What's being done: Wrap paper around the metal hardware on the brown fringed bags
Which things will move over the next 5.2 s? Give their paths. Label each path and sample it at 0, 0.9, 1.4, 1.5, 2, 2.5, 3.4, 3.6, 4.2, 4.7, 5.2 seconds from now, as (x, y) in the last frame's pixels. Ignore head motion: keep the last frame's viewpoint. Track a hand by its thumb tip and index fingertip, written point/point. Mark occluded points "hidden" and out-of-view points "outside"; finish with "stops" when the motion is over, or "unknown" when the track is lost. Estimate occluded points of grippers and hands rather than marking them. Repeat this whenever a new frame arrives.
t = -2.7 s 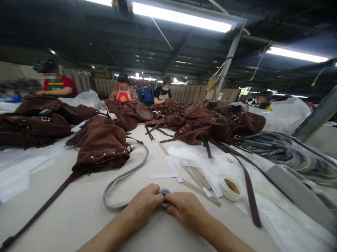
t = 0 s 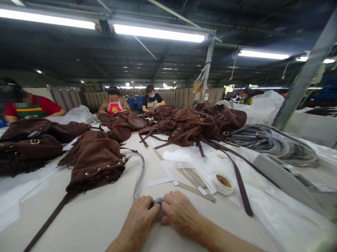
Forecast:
grey paper-wrapped strap: (157, 205) (163, 205) (168, 211) (167, 209) (168, 205) (163, 198) (170, 205) (165, 202) (168, 203) (164, 201) (166, 199)
left hand: (156, 214)/(159, 215) (158, 211)/(160, 215) (163, 213)/(163, 217) (162, 208)/(165, 210) (161, 208)/(167, 210) (160, 206)/(166, 201) (161, 207)/(167, 207) (161, 206)/(167, 202) (157, 202)/(165, 202) (155, 200)/(164, 192) (161, 209)/(161, 203)
right hand: (162, 217)/(165, 214) (170, 215)/(172, 215) (171, 221)/(175, 221) (172, 213)/(174, 215) (171, 212)/(169, 206) (171, 213)/(167, 207) (175, 206)/(164, 200) (169, 213)/(164, 202) (174, 207)/(161, 198) (170, 207)/(164, 182) (171, 201)/(160, 193)

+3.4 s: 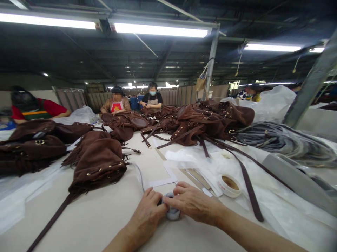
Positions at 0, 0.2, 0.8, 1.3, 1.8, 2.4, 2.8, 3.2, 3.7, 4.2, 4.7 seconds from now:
grey paper-wrapped strap: (172, 207) (167, 204) (169, 205) (166, 202) (167, 200) (162, 201) (157, 199) (153, 196) (160, 205) (159, 204) (157, 197)
brown fringed drawstring bag: (99, 164) (99, 164) (99, 164) (102, 165) (101, 167) (100, 168) (105, 171) (108, 177) stops
left hand: (162, 209)/(168, 209) (162, 208)/(169, 204) (158, 203)/(166, 204) (156, 201)/(165, 193) (162, 211)/(163, 205) (160, 208)/(158, 205) (145, 198)/(146, 203) (152, 209)/(157, 206) (152, 209)/(155, 210) (151, 209)/(155, 209) (148, 198)/(151, 199)
right hand: (177, 208)/(166, 202) (171, 216)/(165, 204) (176, 210)/(162, 200) (172, 209)/(166, 183) (172, 203)/(161, 195) (169, 211)/(155, 194) (165, 208)/(156, 189) (161, 209)/(156, 184) (168, 199)/(161, 186) (168, 217)/(161, 215) (158, 217)/(150, 213)

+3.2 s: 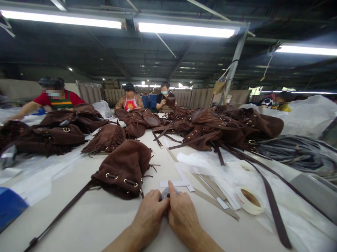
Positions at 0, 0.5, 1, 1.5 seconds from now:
grey paper-wrapped strap: (165, 195) (172, 205) (171, 205) (169, 197)
left hand: (164, 208)/(169, 206) (164, 208)/(167, 210) (163, 208)/(167, 209) (160, 196)/(164, 198)
right hand: (174, 210)/(169, 184) (180, 202)/(174, 187) (181, 220)/(173, 215) (170, 217)/(162, 211)

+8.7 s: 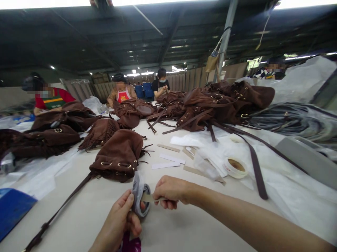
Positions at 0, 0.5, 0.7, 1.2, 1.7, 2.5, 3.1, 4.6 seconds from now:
grey paper-wrapped strap: (141, 197) (140, 197) (139, 195) (134, 192) (134, 194) (130, 191) (121, 197) (122, 199)
tan and white paper strip: (149, 198) (145, 197) (138, 198) (121, 200) (119, 200) (128, 200) (120, 197) (120, 194)
left hand: (138, 193)/(137, 196) (137, 190)/(134, 187) (133, 190)/(131, 187) (124, 194)/(130, 194) (125, 193)/(128, 195) (130, 196)/(129, 201) (122, 208)/(125, 204) (120, 205)/(129, 195)
right hand: (157, 200)/(157, 204) (143, 198)/(144, 205) (138, 195)/(139, 204) (132, 194)/(144, 191) (128, 195)/(141, 193) (128, 195)/(140, 200) (123, 196)/(127, 201) (125, 193)/(118, 187)

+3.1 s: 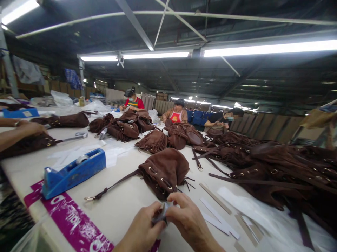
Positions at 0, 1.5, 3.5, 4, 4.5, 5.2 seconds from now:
grey paper-wrapped strap: (164, 212) (164, 214) hidden hidden (189, 210) (188, 215)
tan and white paper strip: (163, 211) (163, 208) hidden hidden (187, 211) (189, 221)
left hand: (162, 224)/(165, 222) (162, 220)/(170, 216) unknown
right hand: (167, 214)/(168, 220) (167, 211)/(163, 199) unknown

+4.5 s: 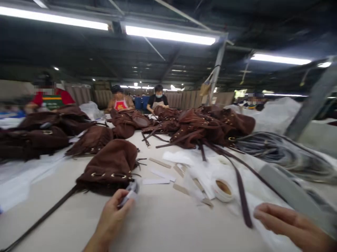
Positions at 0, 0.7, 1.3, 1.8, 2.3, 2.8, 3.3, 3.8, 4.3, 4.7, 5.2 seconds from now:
grey paper-wrapped strap: (130, 193) (133, 198) (135, 201) (130, 203) (132, 202) (134, 201) (135, 202) (136, 208) (136, 208) (137, 208) (134, 202)
tan and white paper strip: (129, 195) (134, 203) (134, 205) (129, 203) (132, 202) (135, 204) (136, 205) (140, 205) (141, 206) (140, 206) (133, 205)
left hand: (135, 196)/(131, 198) (133, 205)/(132, 207) (130, 201)/(128, 209) (125, 198)/(123, 208) (128, 199)/(127, 205) (131, 206)/(126, 200) (134, 209)/(130, 200) (124, 208)/(130, 202) (124, 208)/(126, 200) (129, 205)/(130, 202) (125, 201)/(123, 199)

